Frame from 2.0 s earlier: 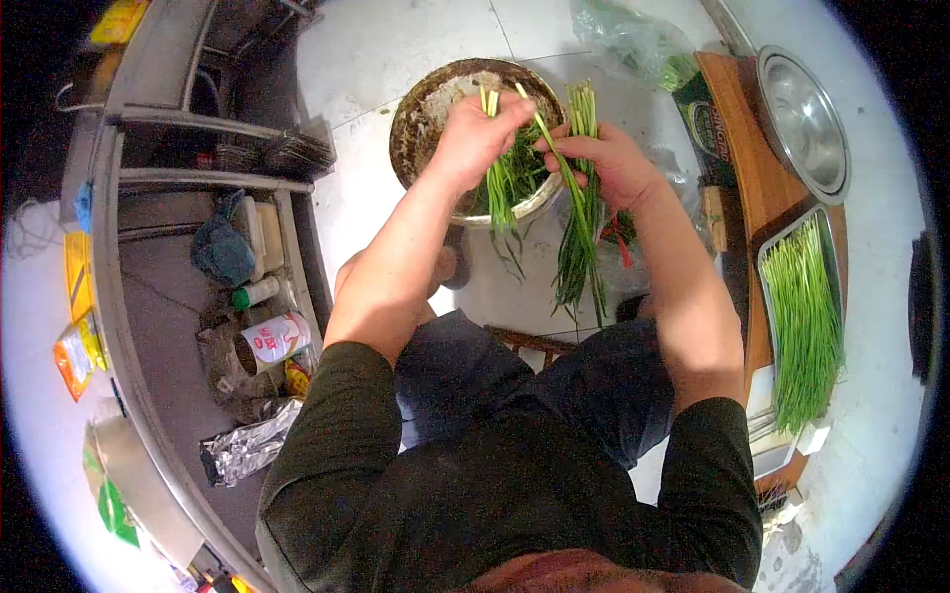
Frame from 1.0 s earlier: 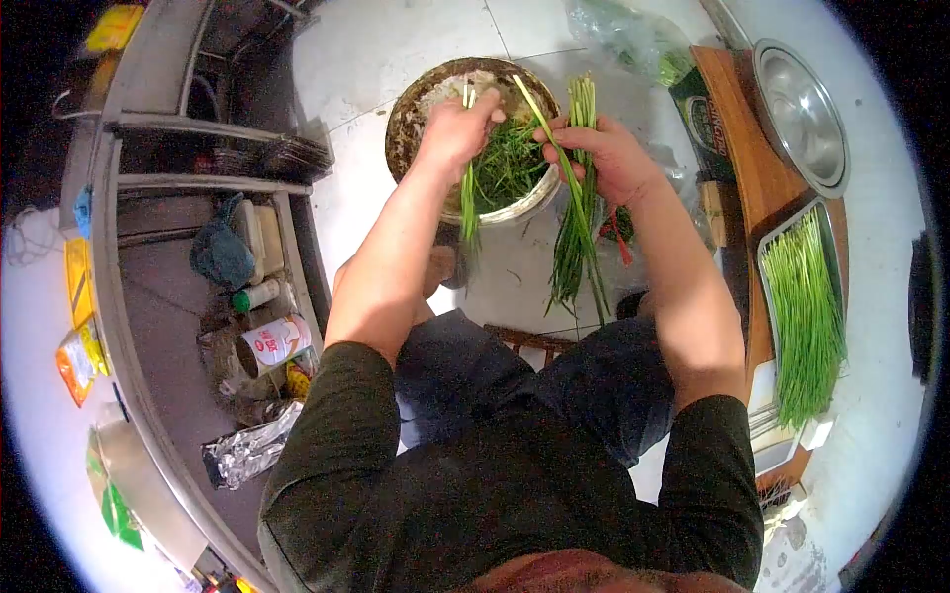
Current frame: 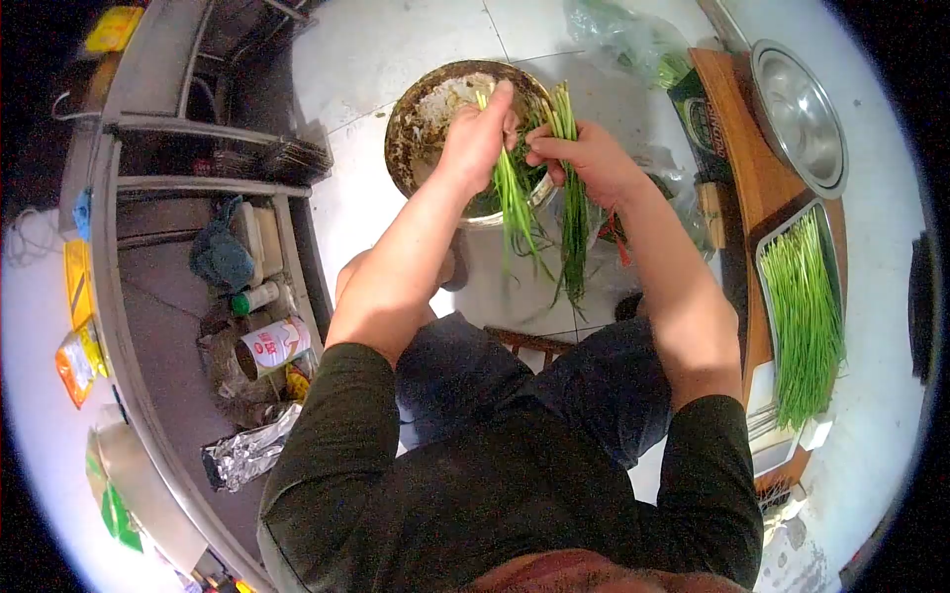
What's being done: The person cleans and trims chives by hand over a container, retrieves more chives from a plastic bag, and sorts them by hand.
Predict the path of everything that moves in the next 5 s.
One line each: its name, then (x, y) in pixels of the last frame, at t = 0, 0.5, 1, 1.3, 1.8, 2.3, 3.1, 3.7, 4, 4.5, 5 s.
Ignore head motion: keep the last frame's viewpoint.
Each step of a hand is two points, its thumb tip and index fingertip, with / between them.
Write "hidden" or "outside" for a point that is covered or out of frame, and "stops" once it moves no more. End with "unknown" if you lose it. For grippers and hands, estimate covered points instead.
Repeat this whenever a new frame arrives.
bunch of trimmed green chives: (506, 178) (499, 179) (485, 164) (496, 169) (487, 180) (467, 169) (493, 174) (499, 185) (499, 187) (496, 179) (475, 175)
bunch of untrimmed green chives: (573, 187) (573, 185) (609, 181) (580, 182) (583, 184) (601, 184) (590, 182) (590, 184) (588, 185) stops
left hand: (509, 88)/(508, 117) (526, 109)/(529, 117) (501, 87)/(498, 100) (521, 96)/(516, 107) (531, 125)/(528, 128) (464, 80)/(460, 92) (498, 95)/(513, 102) (545, 123)/(547, 128) (534, 117)/(536, 127) (508, 103)/(513, 115) (490, 89)/(493, 106)
right hand: (534, 142)/(531, 140) (543, 137)/(535, 129) (564, 125)/(577, 121) (529, 148)/(542, 139) (541, 137)/(549, 131) (561, 141)/(568, 139) (552, 139)/(555, 135) (548, 135)/(550, 143) (543, 140)/(551, 132) (548, 142)/(551, 142) (549, 135)/(551, 138)

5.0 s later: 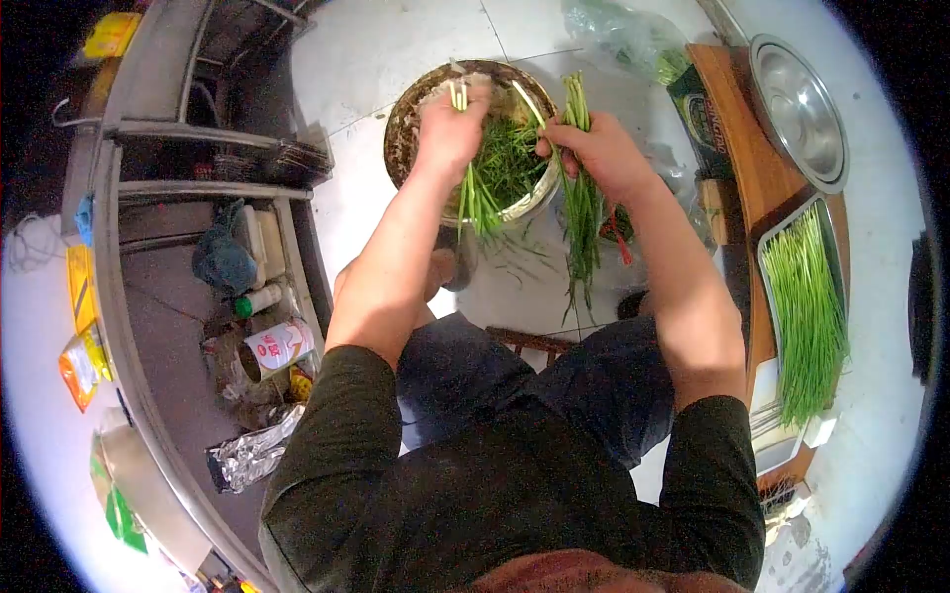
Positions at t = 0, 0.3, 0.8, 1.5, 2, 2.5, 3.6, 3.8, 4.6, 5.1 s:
bunch of trimmed green chives: (473, 175) (490, 178) (509, 183) (497, 182) (491, 178) (482, 180) (501, 211) (497, 213) (479, 211) (503, 212)
left hand: (487, 88)/(489, 106) (512, 99)/(516, 109) (527, 100)/(539, 118) (514, 112)/(513, 116) (506, 100)/(505, 110) (506, 110)/(505, 116) (518, 114)/(517, 130) (513, 110)/(514, 131) (491, 97)/(491, 103) (530, 121)/(527, 128)

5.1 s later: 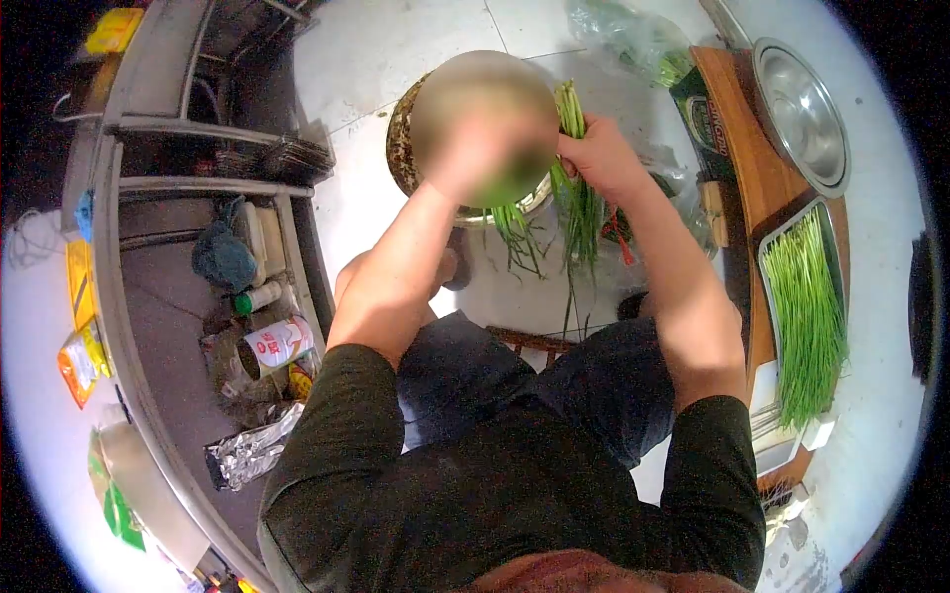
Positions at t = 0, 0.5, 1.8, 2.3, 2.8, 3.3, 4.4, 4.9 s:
bunch of trimmed green chives: (506, 212) (496, 186) (490, 193) (485, 180) (493, 176) (515, 191) (499, 178) (494, 185)
bunch of untrimmed green chives: (579, 188) (585, 188) (598, 211) (591, 185) (587, 187) (583, 191) (578, 181) (586, 183)
left hand: (534, 121)/(531, 128) (517, 105)/(517, 114) (506, 126)/(498, 102) (487, 92)/(493, 102) (468, 79)/(481, 93) (553, 128)/(544, 136) (523, 101)/(511, 114) (535, 119)/(531, 137)
right hand: (543, 139)/(545, 146) (540, 143)/(546, 158) (545, 143)/(560, 127) (548, 141)/(564, 137) (545, 147)/(560, 142) (538, 150)/(545, 131) (533, 147)/(546, 133) (546, 137)/(558, 128)

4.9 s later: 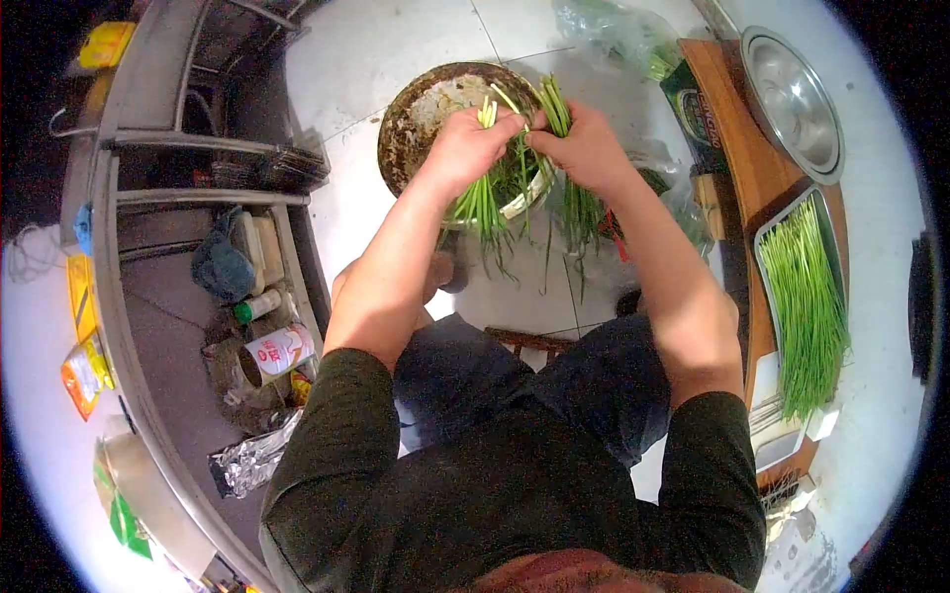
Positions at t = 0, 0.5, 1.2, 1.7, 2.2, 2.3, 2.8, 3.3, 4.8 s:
left hand: (520, 119)/(517, 137) (468, 95)/(466, 100) (527, 121)/(515, 126) (475, 93)/(485, 102) (522, 117)/(525, 125) (519, 118)/(522, 126) (490, 101)/(495, 115) (473, 94)/(475, 105) (514, 101)/(513, 122)

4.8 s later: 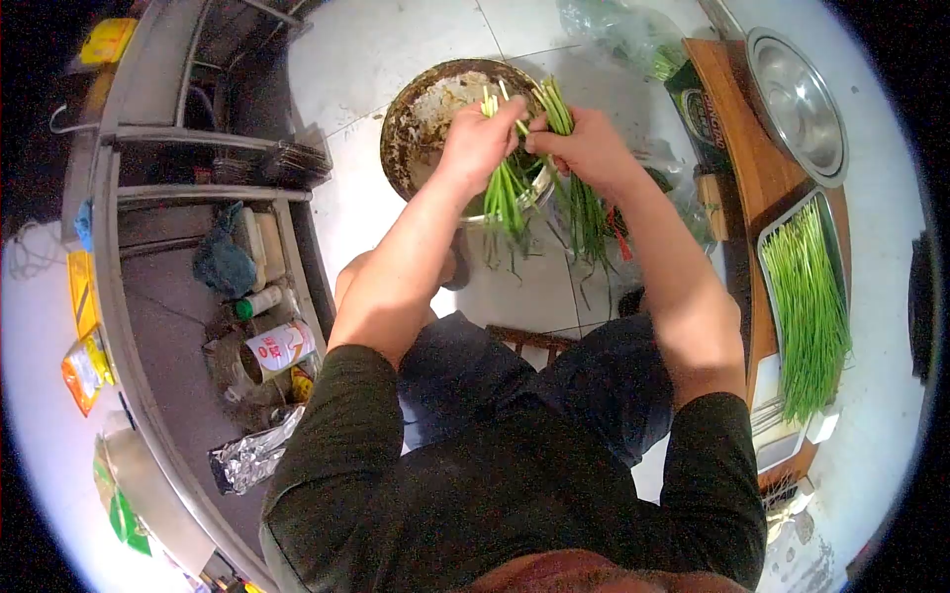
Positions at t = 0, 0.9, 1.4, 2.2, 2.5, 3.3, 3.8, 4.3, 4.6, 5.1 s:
bunch of untrimmed green chives: (579, 181) (562, 180) (587, 172) (567, 175) (566, 177) (573, 178) (572, 179) (566, 180) (562, 171) (610, 169)
left hand: (518, 98)/(518, 119) (517, 110)/(518, 118) (492, 90)/(484, 102) (523, 116)/(520, 122) (516, 106)/(516, 116) (512, 105)/(512, 114) (511, 96)/(515, 116) (530, 112)/(533, 123) (515, 100)/(511, 114) (507, 95)/(494, 111)
right hand: (534, 143)/(537, 134) (527, 132)/(515, 133) (546, 119)/(555, 113) (528, 132)/(535, 113) (527, 136)/(534, 117) (529, 140)/(537, 118) (527, 144)/(532, 120) (521, 143)/(520, 140) (543, 108)/(534, 109) (571, 106)/(578, 98)

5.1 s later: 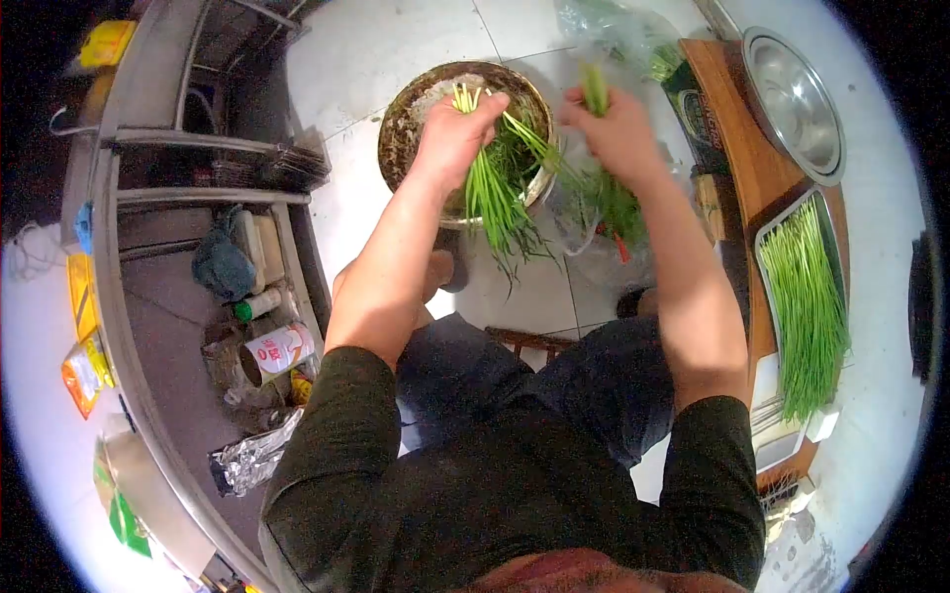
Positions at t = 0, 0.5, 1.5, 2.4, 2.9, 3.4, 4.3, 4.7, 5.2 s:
bunch of untrimmed green chives: (607, 170) (578, 179) (575, 181) (580, 180) (582, 181) (575, 182) (572, 184) (579, 184) (583, 181)
left hand: (504, 98)/(491, 114) (518, 116)/(512, 127) (524, 114)/(522, 121) (519, 116)/(515, 124) (499, 105)/(504, 109) (487, 101)/(491, 105) (504, 109)/(512, 120) (521, 119)/(517, 131) (523, 125)/(517, 135)
right hand: (567, 108)/(575, 100) (532, 138)/(540, 128) (527, 133)/(536, 126) (535, 129)/(541, 120) (541, 132)/(542, 129) (539, 124)/(538, 124) (531, 135)/(531, 134) (536, 127)/(539, 125) (537, 133)/(544, 125)

